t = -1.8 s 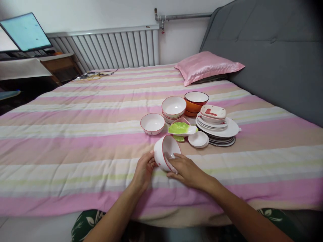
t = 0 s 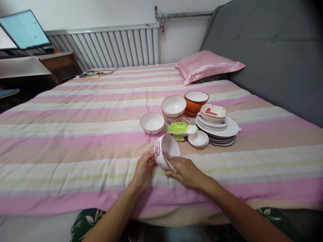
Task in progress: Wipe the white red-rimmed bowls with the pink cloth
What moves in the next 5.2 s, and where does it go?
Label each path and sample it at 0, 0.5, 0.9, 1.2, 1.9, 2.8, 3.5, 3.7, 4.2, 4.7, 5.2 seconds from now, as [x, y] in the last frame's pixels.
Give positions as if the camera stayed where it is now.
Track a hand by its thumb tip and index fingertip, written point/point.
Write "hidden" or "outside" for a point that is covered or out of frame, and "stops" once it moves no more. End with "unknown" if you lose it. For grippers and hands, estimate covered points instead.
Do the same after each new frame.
pale pink cloth: [169, 161] [169, 163] [168, 157] [167, 160] [165, 157] [165, 156] [165, 164] [166, 157] [166, 162] [167, 154] [167, 161]
left hand: [156, 152]/[160, 153] [155, 153]/[159, 153] [155, 152]/[159, 153] [154, 153]/[159, 153] [166, 161]/[152, 144] [162, 162]/[158, 144] [164, 159]/[160, 147] [163, 157]/[160, 147] [167, 163]/[157, 145] [165, 158]/[163, 150] [170, 166]/[160, 147]
right hand: [166, 172]/[165, 167] [165, 173]/[168, 170] [169, 170]/[165, 167] [166, 176]/[165, 171] [166, 173]/[160, 163] [169, 171]/[162, 161] [162, 177]/[161, 170] [168, 173]/[161, 164] [165, 171]/[164, 170] [172, 170]/[162, 162] [167, 169]/[165, 169]

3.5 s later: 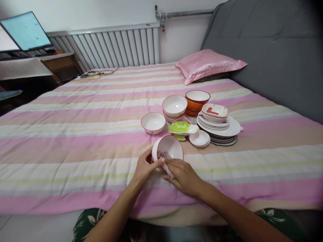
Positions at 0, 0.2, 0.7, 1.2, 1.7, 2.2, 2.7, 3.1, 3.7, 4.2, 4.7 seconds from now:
pale pink cloth: [166, 163] [167, 157] [167, 162] [168, 154] [168, 161] [168, 152] [168, 155] [169, 158] [168, 156] [167, 152] [167, 151]
left hand: [165, 159]/[161, 147] [164, 157]/[161, 147] [169, 163]/[158, 145] [167, 158]/[164, 150] [171, 166]/[161, 146] [170, 165]/[161, 146] [168, 164]/[157, 146] stops
right hand: [164, 177]/[162, 170] [169, 173]/[162, 164] [166, 170]/[166, 170] [174, 170]/[163, 162] [168, 169]/[166, 169] [171, 168]/[163, 159] [173, 171]/[163, 160] [172, 176]/[164, 157] [173, 162]/[169, 157] [166, 177]/[161, 164] [169, 171]/[162, 165]

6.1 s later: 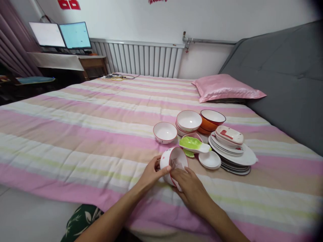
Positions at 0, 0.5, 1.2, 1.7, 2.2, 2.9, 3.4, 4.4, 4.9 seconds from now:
pale pink cloth: [176, 166] [176, 164] [180, 182] [181, 179] [182, 180] [181, 178] [179, 163] stops
left hand: [171, 167]/[167, 157] [171, 167]/[167, 157] [172, 170]/[168, 157] [172, 168]/[169, 156] [173, 170]/[166, 165] [174, 171]/[168, 163] stops
right hand: [177, 186]/[167, 174] [179, 185]/[170, 172] [172, 186]/[169, 180] [175, 181]/[175, 181] [175, 184]/[172, 179] [173, 183]/[172, 178] [176, 182]/[171, 167] [175, 184]/[170, 174] [173, 182]/[171, 163]

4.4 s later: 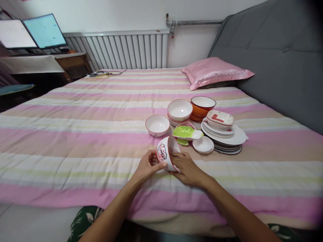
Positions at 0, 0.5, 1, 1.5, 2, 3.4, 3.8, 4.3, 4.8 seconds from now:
pale pink cloth: [173, 155] [173, 155] [173, 153] [173, 153] [172, 152] [177, 168] [176, 155] [180, 165] [178, 164]
right hand: [170, 174]/[165, 165] [169, 173]/[165, 155] [168, 174]/[165, 153] [169, 175]/[164, 154] [165, 177]/[164, 153] [172, 175]/[166, 169] [174, 172]/[166, 163] [169, 168]/[172, 171] [173, 172]/[168, 168]

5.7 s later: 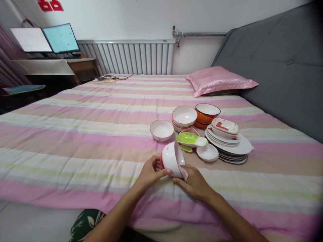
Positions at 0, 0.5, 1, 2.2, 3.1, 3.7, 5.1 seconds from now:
pale pink cloth: [184, 173] [182, 167] [182, 167] [181, 168] [183, 173] [182, 169] [182, 172]
left hand: [172, 169]/[167, 162] [172, 169]/[166, 161] [172, 168]/[166, 161] [171, 167]/[166, 160] [169, 164]/[166, 161] [169, 163]/[167, 160] [170, 167]/[166, 160]

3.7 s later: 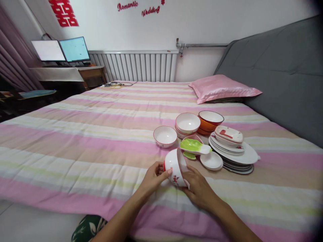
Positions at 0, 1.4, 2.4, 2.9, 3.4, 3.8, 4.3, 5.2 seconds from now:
left hand: [173, 170]/[170, 167] [174, 174]/[169, 166] [173, 174]/[169, 165] [174, 178]/[170, 167] stops

